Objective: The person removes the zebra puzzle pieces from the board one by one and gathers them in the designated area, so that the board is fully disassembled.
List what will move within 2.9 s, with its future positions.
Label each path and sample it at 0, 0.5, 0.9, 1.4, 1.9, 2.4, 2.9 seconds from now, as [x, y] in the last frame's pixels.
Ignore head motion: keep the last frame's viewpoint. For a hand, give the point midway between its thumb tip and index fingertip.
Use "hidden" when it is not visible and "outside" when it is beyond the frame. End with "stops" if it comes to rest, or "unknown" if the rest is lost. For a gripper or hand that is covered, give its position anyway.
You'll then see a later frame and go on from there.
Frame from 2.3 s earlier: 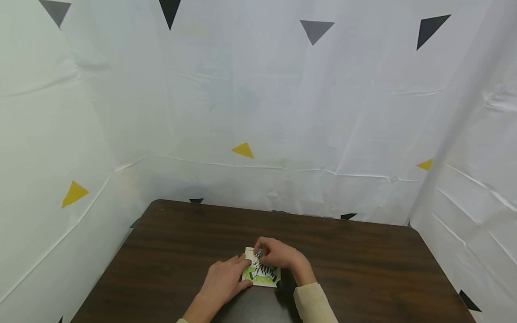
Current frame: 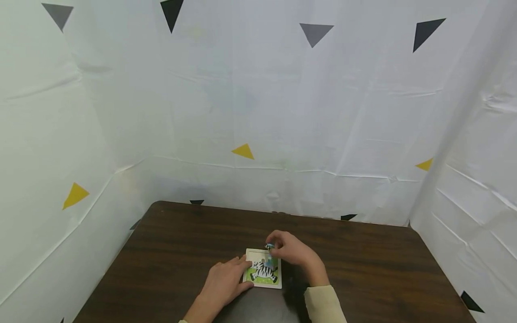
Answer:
blue edge puzzle piece with zebra mane: [270, 247] [283, 241] [291, 241] [305, 247] [306, 251] [307, 253] hidden
right hand: [270, 244] [283, 239] [290, 238] [303, 244] [304, 248] [305, 250] [294, 245]

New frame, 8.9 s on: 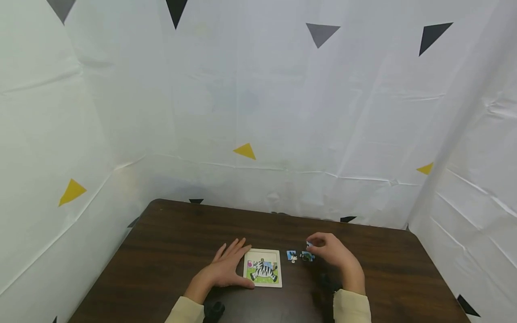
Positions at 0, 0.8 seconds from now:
blue and green corner puzzle piece: [310, 245] [321, 255]
right hand: [307, 241] [319, 250]

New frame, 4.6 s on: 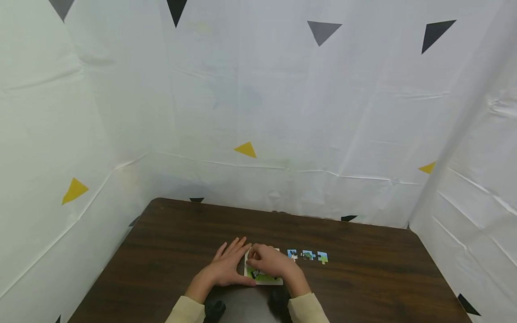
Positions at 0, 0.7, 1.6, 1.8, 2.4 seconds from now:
puzzle piece with pink zebra muzzle: hidden hidden [250, 260] [251, 259] [258, 250]

